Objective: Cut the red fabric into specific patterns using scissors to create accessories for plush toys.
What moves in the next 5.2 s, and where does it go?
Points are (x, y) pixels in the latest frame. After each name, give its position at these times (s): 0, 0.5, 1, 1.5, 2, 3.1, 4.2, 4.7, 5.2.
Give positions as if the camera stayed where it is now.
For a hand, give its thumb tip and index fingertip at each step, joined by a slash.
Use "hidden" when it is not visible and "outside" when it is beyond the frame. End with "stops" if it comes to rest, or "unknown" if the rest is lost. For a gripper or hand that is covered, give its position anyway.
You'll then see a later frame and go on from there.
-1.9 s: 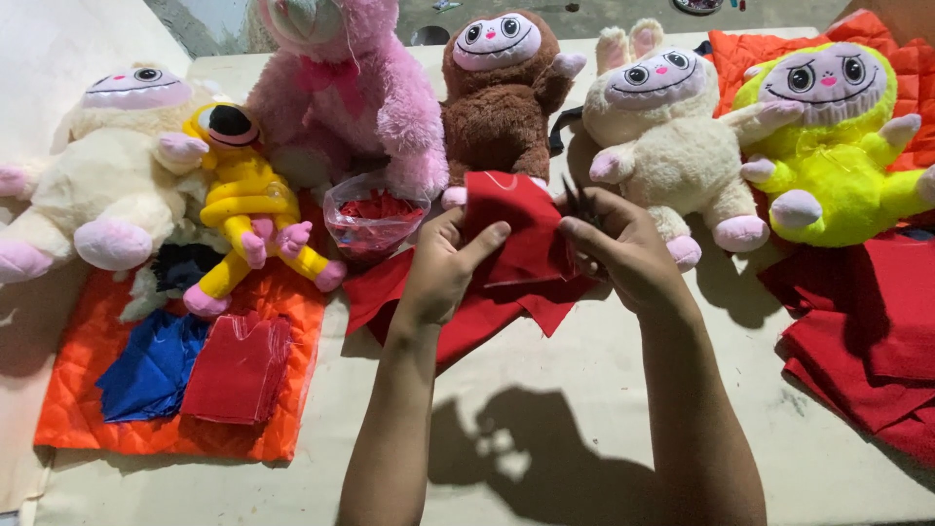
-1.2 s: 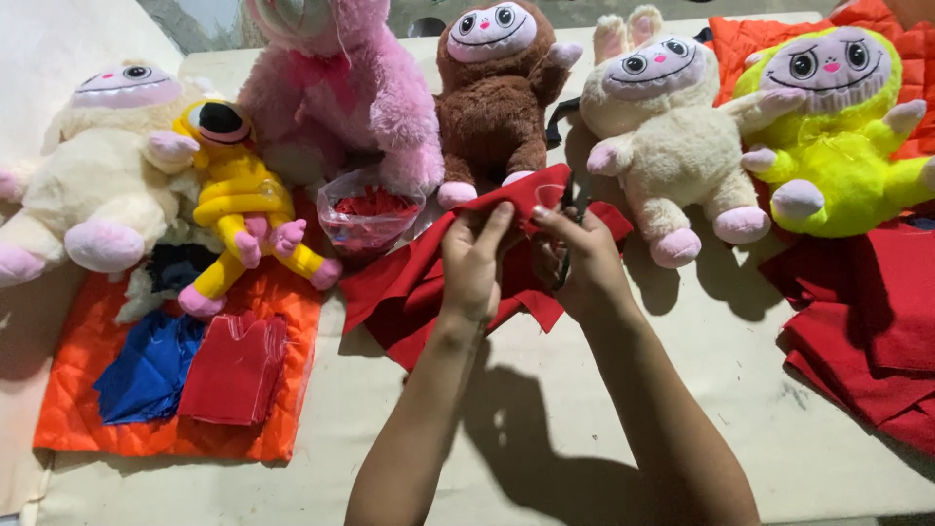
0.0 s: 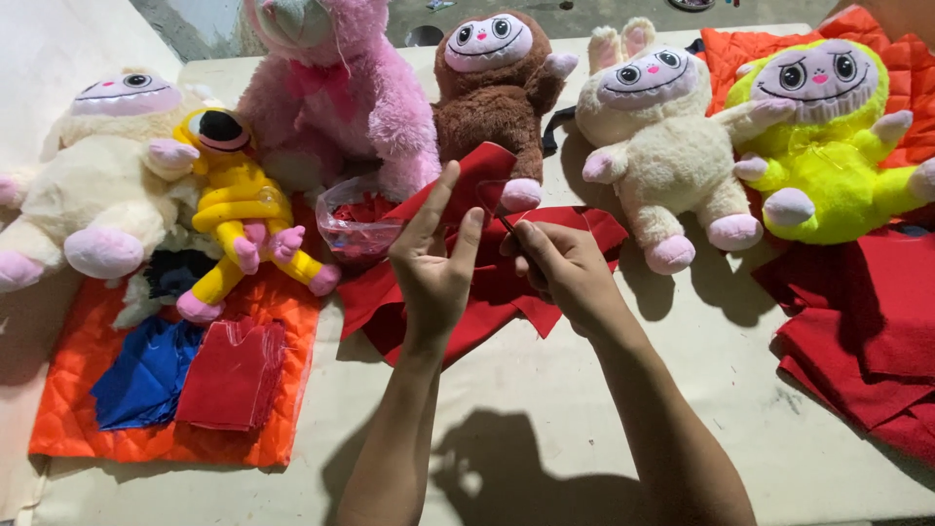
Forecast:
small red vest-shaped fabric piece: (470, 187) (492, 193) (490, 188) (486, 183) (489, 183) (494, 188) (498, 192) (481, 188) (510, 228)
small black scissors: (517, 240) (517, 238) (521, 239) (519, 238) (525, 238) (525, 238) (530, 240) (555, 229) (598, 203)
left hand: (477, 210)/(451, 165) (505, 221)/(482, 171) (501, 222)/(473, 165) (503, 220)/(465, 158) (509, 223)/(466, 157) (510, 220)/(470, 161) (525, 224)/(478, 172) (494, 221)/(466, 163) (490, 222)/(494, 178)
right hand: (521, 217)/(506, 256) (526, 219)/(513, 255) (525, 219)/(510, 242) (525, 219)/(511, 230) (531, 218)/(531, 218) (533, 216)/(536, 218) (539, 215)/(540, 230) (569, 194)/(544, 204) (550, 216)/(555, 207)

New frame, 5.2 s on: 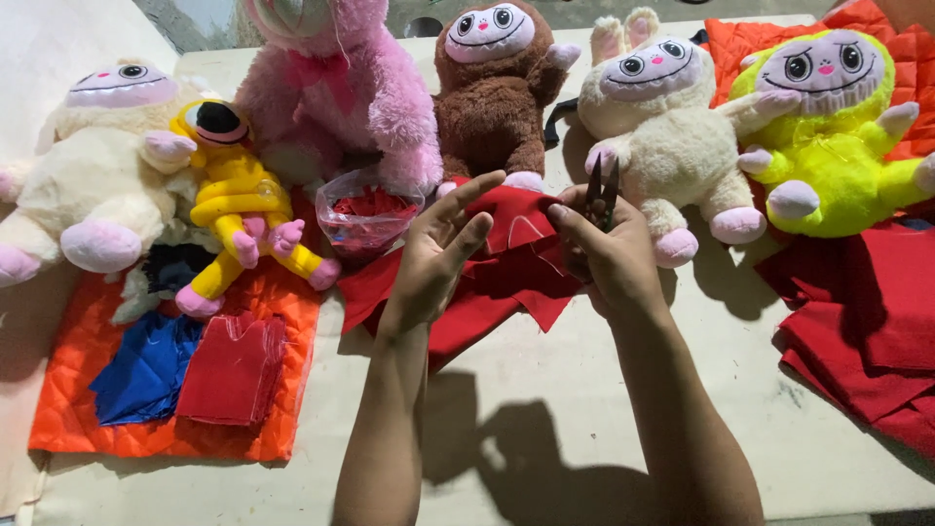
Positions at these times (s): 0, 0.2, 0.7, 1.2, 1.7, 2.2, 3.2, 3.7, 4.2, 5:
small red vest-shaped fabric piece: (511, 222) (506, 217) (481, 203) (497, 216) (497, 214) (500, 213) (514, 217) (515, 221) (518, 230) (513, 231)
small black scissors: (600, 197) (594, 202) (558, 244) (538, 244) (537, 242) (538, 241) (536, 248) (533, 252) (531, 256) (556, 273)
left hand: (492, 216)/(496, 171) (519, 227)/(511, 180) (490, 217)/(470, 159) (511, 232)/(495, 167) (509, 232)/(494, 165) (513, 235)/(497, 168) (526, 245)/(511, 173) (530, 255)/(517, 177) (528, 272)/(522, 190) (512, 278)/(510, 189)
right hand: (552, 211)/(557, 202) (548, 208)/(553, 201) (560, 218)/(555, 261) (537, 230)/(542, 268) (535, 227)/(541, 267) (535, 221)/(541, 266) (532, 226)/(536, 267) (531, 232)/(539, 270) (530, 239)/(545, 277) (564, 257)/(563, 286)

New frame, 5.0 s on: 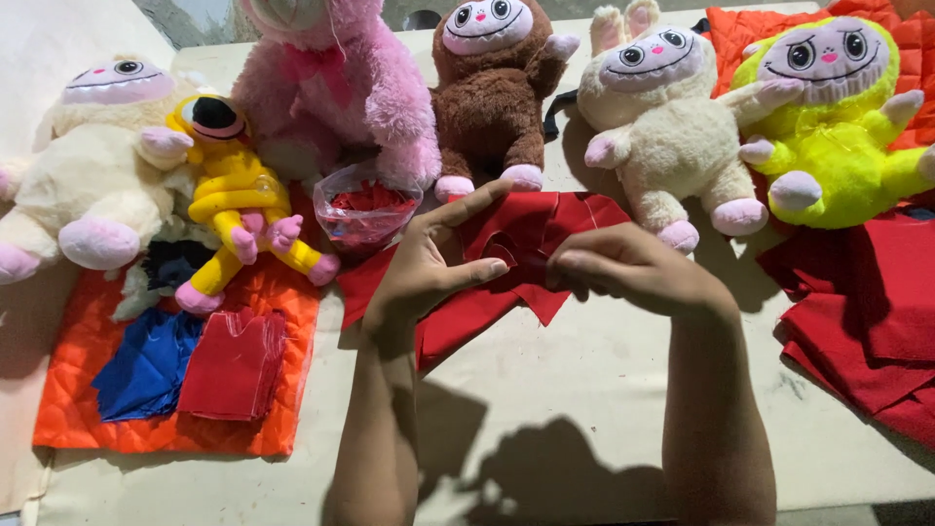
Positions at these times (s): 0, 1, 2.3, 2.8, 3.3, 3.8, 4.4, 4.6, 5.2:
small red vest-shaped fabric piece: (511, 226) (542, 220) (539, 260) (536, 259) (592, 259) (665, 316) (656, 314) (665, 314) (648, 311)
small black scissors: (555, 269) (610, 184) (586, 194) (580, 197) (636, 216) (707, 290) (689, 287) (697, 285) (667, 289)
large red fabric with chalk outlines: (475, 295) (475, 295) (475, 295) (475, 295) (475, 295) (465, 271) (471, 263) stops
left hand: (511, 274)/(508, 184) (360, 190)/(362, 181) (520, 258)/(528, 227) (523, 239)/(527, 220) (546, 251)/(546, 254) (531, 262)/(517, 270) (488, 246)/(484, 250) (461, 262)/(459, 268) (472, 263)/(464, 272)
right hand: (563, 252)/(562, 282) (576, 200)/(577, 186) (569, 213)/(556, 198) (557, 213)/(553, 212) (609, 227)/(615, 219) (686, 289)/(705, 277) (676, 302)/(697, 282) (688, 296)/(701, 274) (627, 317)/(672, 273)

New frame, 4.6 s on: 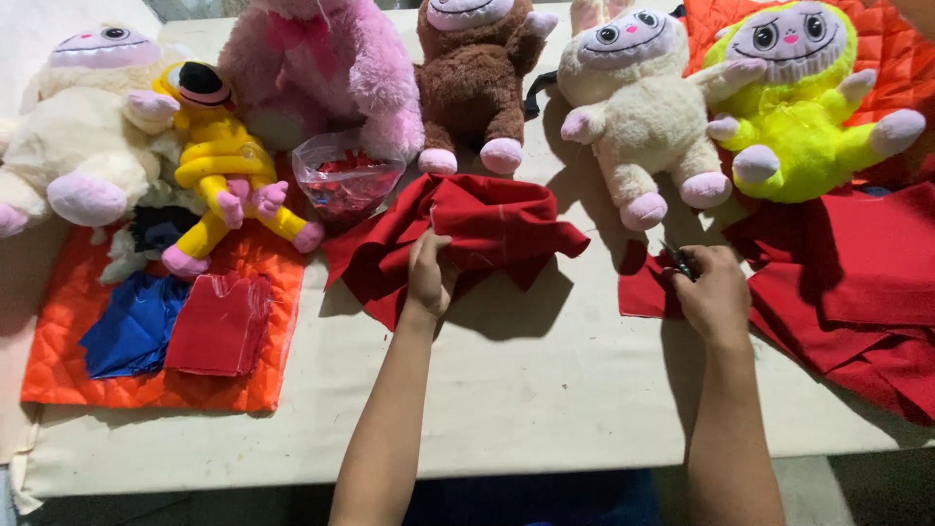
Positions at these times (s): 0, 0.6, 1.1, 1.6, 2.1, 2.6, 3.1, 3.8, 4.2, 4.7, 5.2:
small black scissors: (678, 262) (649, 261) (610, 257) (574, 254) (580, 259) (592, 277) (586, 238) (589, 251) (578, 278) (594, 237) (572, 221)
large red fabric with chalk outlines: (456, 234) (451, 233) (457, 233) (460, 222) (458, 215) (473, 193) (482, 185) (470, 190) (466, 200) stops
left hand: (451, 236)/(449, 243) (462, 239)/(454, 248) (459, 236)/(463, 242) (500, 236)/(494, 236) (513, 256)/(503, 236) (476, 228)/(477, 220) (481, 236)/(463, 200) (474, 225)/(472, 227) (485, 233)/(475, 219) (473, 221)/(461, 216) (510, 247)/(491, 250)
right hand: (669, 272)/(683, 251) (610, 288)/(654, 246) (540, 245)/(559, 261) (543, 237)/(554, 260) (549, 231)/(553, 250) (558, 250)/(555, 265) (554, 249)/(563, 219) (551, 238)/(564, 249) (555, 267)/(555, 270) (569, 220)/(550, 213) (558, 213)/(539, 207)

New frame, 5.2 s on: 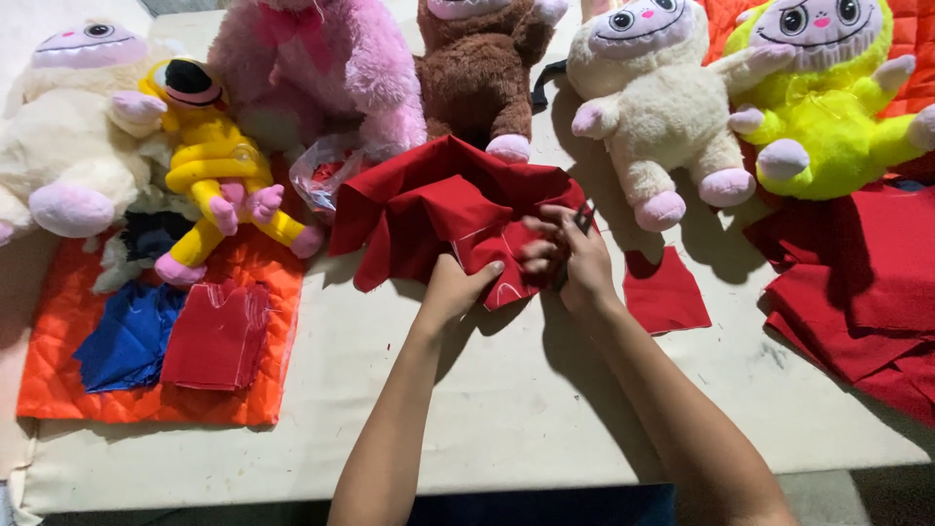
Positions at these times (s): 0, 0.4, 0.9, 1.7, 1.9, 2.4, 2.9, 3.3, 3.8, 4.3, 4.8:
small black scissors: (580, 225) (531, 293) (524, 260) (524, 306) (533, 303) (535, 294) (532, 295) (531, 295) (541, 295) stops
left hand: (514, 255)/(494, 256) (489, 234)/(479, 222) (511, 244)/(493, 231) (518, 251)/(491, 221) (521, 261)/(493, 222) (542, 250)/(520, 256) (536, 242)/(515, 245) (534, 247)/(515, 242) (546, 250)/(524, 250) (543, 246)/(521, 246) (542, 244)/(520, 241)
right hand: (566, 217)/(545, 210) (508, 288)/(510, 292) (511, 264)/(505, 277) (535, 279)/(507, 324) (543, 276)/(515, 306) (547, 270)/(523, 293) (545, 273)/(523, 292) (542, 274)/(524, 297) (553, 271)/(530, 294) stops

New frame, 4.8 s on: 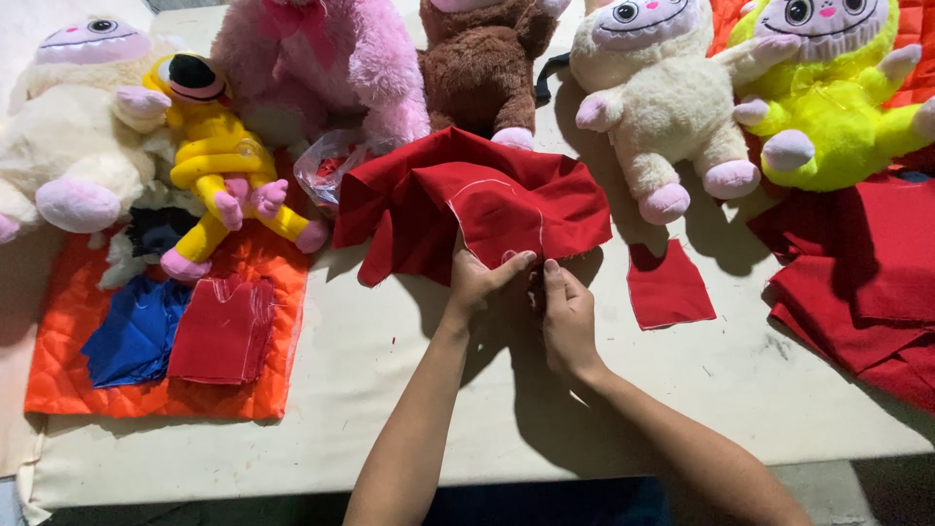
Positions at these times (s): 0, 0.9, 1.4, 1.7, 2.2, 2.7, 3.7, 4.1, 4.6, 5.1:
small black scissors: (541, 285) (539, 285) (538, 284) (539, 284) (541, 282) (539, 283) (546, 282) (547, 280) (552, 274) (558, 271)
right hand: (552, 262)/(533, 290) (553, 262)/(531, 287) (550, 264)/(529, 287) (551, 263)/(533, 291) (552, 259)/(531, 287) (552, 262)/(532, 285) (556, 260)/(534, 284) (558, 259)/(537, 284) (561, 251)/(545, 285) (564, 249)/(553, 281)

